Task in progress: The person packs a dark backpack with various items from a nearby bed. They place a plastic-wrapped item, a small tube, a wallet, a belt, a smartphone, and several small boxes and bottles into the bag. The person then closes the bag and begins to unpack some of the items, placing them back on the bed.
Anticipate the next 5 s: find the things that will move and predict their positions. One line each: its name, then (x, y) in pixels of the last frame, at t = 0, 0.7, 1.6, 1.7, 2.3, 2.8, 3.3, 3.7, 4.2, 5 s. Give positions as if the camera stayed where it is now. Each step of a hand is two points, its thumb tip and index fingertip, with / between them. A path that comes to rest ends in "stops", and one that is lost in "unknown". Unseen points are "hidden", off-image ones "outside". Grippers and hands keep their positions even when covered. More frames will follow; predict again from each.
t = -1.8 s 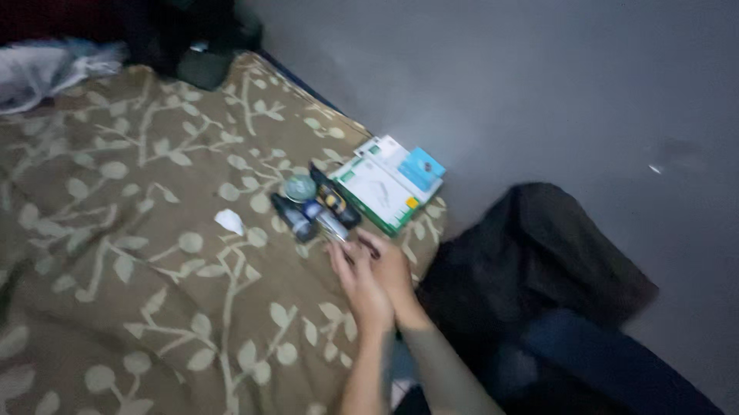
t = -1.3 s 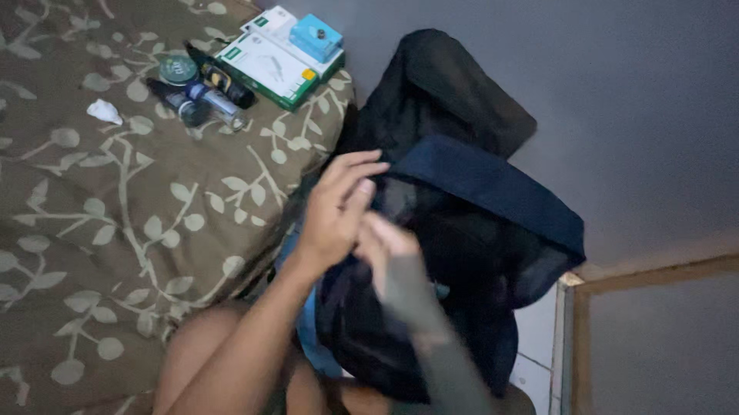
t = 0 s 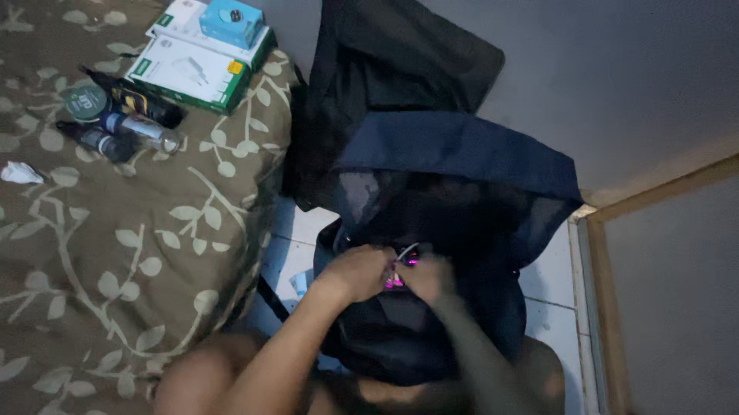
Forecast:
small black device with pink lights: (400, 272) (419, 259) (361, 213) (368, 210) (406, 231) (419, 233) (228, 208) outside outside outside
left hand: (390, 271)/(394, 260) (430, 294)/(425, 221) (374, 236)/(343, 153) (377, 240)/(356, 158) (406, 261)/(394, 192) (424, 260)/(402, 201) (231, 247)/(230, 191) outside outside outside
right hand: (393, 268)/(423, 252) (433, 234)/(413, 241) (386, 222)/(379, 180) (384, 222)/(371, 184) (416, 225)/(408, 209) (417, 224)/(410, 208) (255, 231)/(261, 193) (3, 289)/outside outside (137, 303)/(106, 264)

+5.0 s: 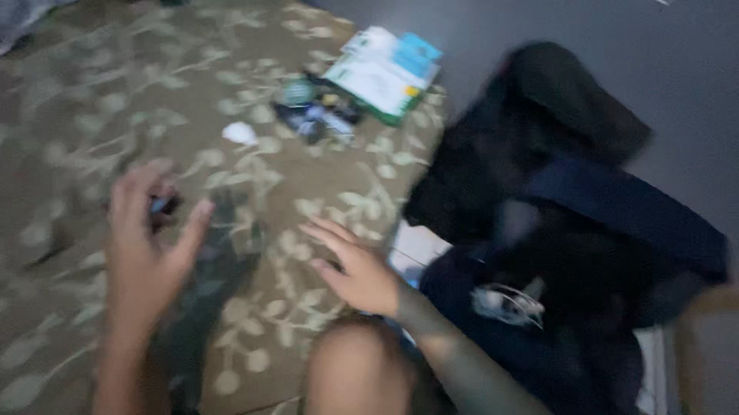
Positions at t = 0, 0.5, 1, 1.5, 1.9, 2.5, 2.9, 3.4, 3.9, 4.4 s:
white power bank: hidden hidden hidden hidden hidden (527, 309) (579, 319) (702, 346) outside outside
tangled white charging cables: (507, 304) (507, 304) (507, 304) (507, 304) (526, 308) (537, 312) (557, 324) (508, 330) stops
left hand: (208, 212)/(177, 176) (503, 342)/(500, 319) (460, 348)/(464, 336) (474, 300)/(476, 292) (477, 298)/(475, 290) (498, 299)/(494, 266) (541, 338)/(556, 306) (611, 311)/(592, 300) outside outside
right hand: (319, 267)/(306, 228) (527, 340)/(522, 317) (518, 357)/(513, 348) (470, 293)/(466, 284) (460, 311)/(488, 295) (479, 311)/(525, 287) (551, 310)/(567, 292) (688, 374)/(694, 322) outside outside

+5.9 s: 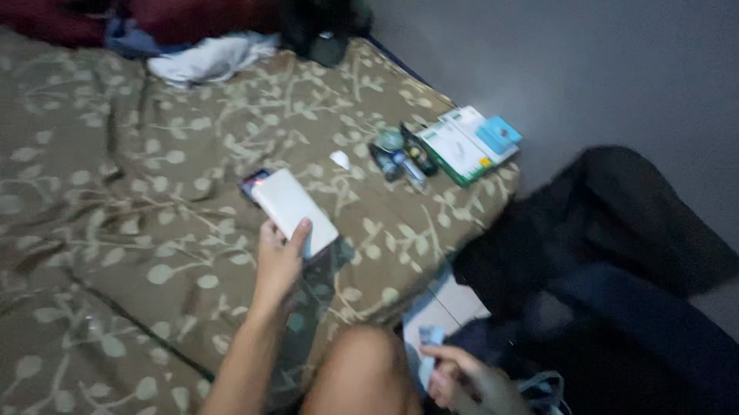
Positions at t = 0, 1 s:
white power bank: (294, 213) (372, 210)
left hand: (305, 227)/(292, 221) (517, 269)/(483, 281)
right hand: (437, 377)/(428, 350) (649, 409)/(693, 388)

